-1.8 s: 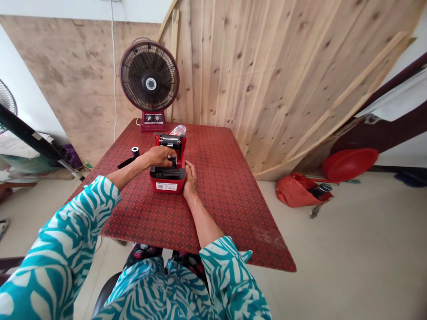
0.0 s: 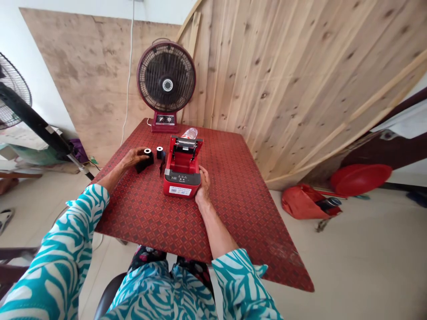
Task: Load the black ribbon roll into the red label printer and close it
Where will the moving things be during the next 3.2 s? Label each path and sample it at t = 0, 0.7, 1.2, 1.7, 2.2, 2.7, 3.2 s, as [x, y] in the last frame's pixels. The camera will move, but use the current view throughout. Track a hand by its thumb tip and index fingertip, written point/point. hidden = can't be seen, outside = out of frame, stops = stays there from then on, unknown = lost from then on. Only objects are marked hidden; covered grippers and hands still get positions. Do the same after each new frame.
black ribbon roll with white core: [148, 156] [189, 163] [186, 167] [190, 171] [188, 170] [184, 169] [182, 169]
left hand: [151, 158]/[150, 152] [182, 165]/[184, 158] [181, 169]/[183, 165] [182, 168]/[182, 164] [181, 176]/[181, 175] [176, 185]/[180, 184] [175, 185]/[180, 184]
right hand: [200, 171]/[198, 167] [199, 170]/[196, 166] [199, 169]/[195, 165] [200, 170]/[196, 165] [199, 171]/[196, 166] [206, 154]/[202, 153] unknown

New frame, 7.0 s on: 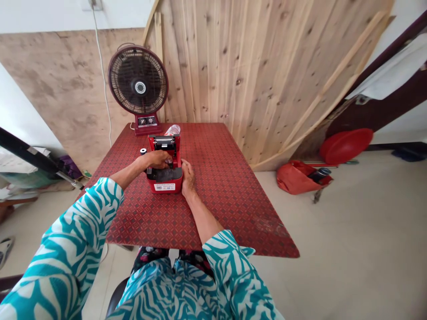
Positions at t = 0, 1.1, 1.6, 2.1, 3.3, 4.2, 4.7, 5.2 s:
black ribbon roll with white core: [143, 153] [143, 153] [144, 156] [136, 148] [167, 165] [164, 166] stops
black ribbon roll with white core: [165, 164] [129, 157] stops
left hand: [168, 167]/[170, 166] [136, 156]/[136, 153] [145, 158]/[147, 154] [141, 146]/[144, 141] [165, 167]/[171, 164] [163, 170]/[165, 170] [163, 179]/[164, 178] [163, 181]/[165, 182]

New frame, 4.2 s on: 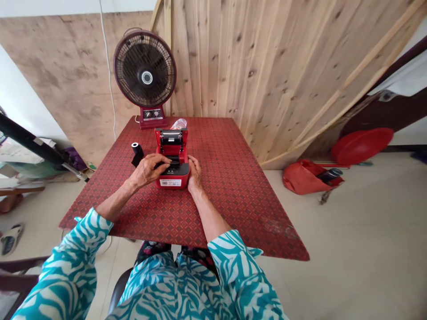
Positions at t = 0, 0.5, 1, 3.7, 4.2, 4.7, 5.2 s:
left hand: [168, 166]/[170, 165] [168, 174]/[170, 173] [168, 177]/[170, 177] [155, 168]/[155, 156] [155, 167]/[156, 158] [155, 168]/[155, 157] [157, 163]/[158, 154]

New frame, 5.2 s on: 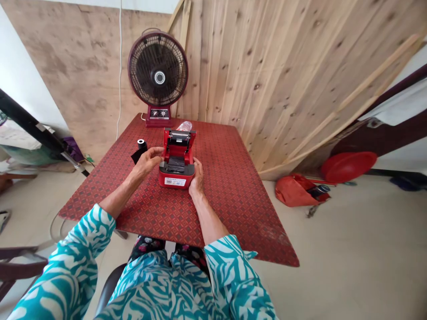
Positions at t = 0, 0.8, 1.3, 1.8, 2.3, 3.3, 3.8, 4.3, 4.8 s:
black ribbon roll with white core: [176, 162] [180, 157] [166, 134] [155, 144] stops
black ribbon roll with white core: [141, 146] [141, 146] [141, 146] [141, 146] [141, 146] [176, 151] [177, 158] [180, 161] [180, 162]
left hand: [165, 160]/[165, 152] [177, 162]/[180, 159] [166, 141]/[165, 130] [156, 146]/[155, 140] [138, 147]/[137, 140] [174, 158]/[171, 149] [175, 161]/[178, 158] [174, 164]/[176, 160] [177, 162]/[177, 165]

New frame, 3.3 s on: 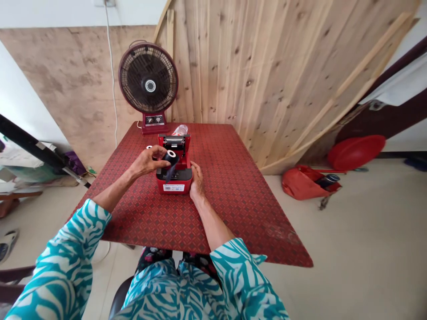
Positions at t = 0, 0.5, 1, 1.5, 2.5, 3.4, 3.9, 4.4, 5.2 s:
black ribbon roll with white core: [171, 158] [175, 164] [176, 167] [177, 168] [172, 166] hidden hidden [175, 168] [175, 168]
left hand: [170, 165]/[167, 156] [173, 167]/[176, 163] [171, 170]/[173, 166] [174, 169]/[174, 171] [169, 183]/[175, 182] [161, 164]/[159, 159] [160, 167]/[161, 163] [160, 172]/[161, 163] [170, 163]/[171, 157]
right hand: [193, 166]/[189, 163] [192, 166]/[189, 162] [192, 166]/[189, 163] [192, 166]/[189, 163] [195, 138]/[187, 144] [190, 161]/[190, 156] [192, 162]/[191, 157] unknown

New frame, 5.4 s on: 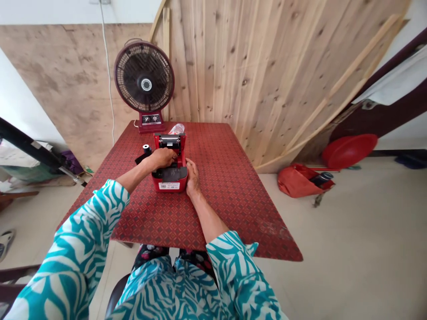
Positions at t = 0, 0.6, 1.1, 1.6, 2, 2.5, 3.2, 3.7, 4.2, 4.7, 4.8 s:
black ribbon roll with white core: [146, 150] [146, 150] [146, 150] [146, 150] [146, 151] [149, 148] [174, 160] [174, 163] [172, 165] [169, 166] [167, 165]
black ribbon roll with white core: [171, 164] [173, 161] [126, 147] [130, 155] [135, 157] stops
left hand: [173, 163]/[176, 164] [173, 166]/[177, 162] [131, 148]/[129, 142] [137, 152]/[137, 148] [146, 153]/[146, 150] [148, 152]/[147, 145] [169, 164]/[172, 158] [172, 159]/[173, 160] [168, 166]/[170, 166] [166, 179]/[167, 180] [165, 182]/[168, 181]

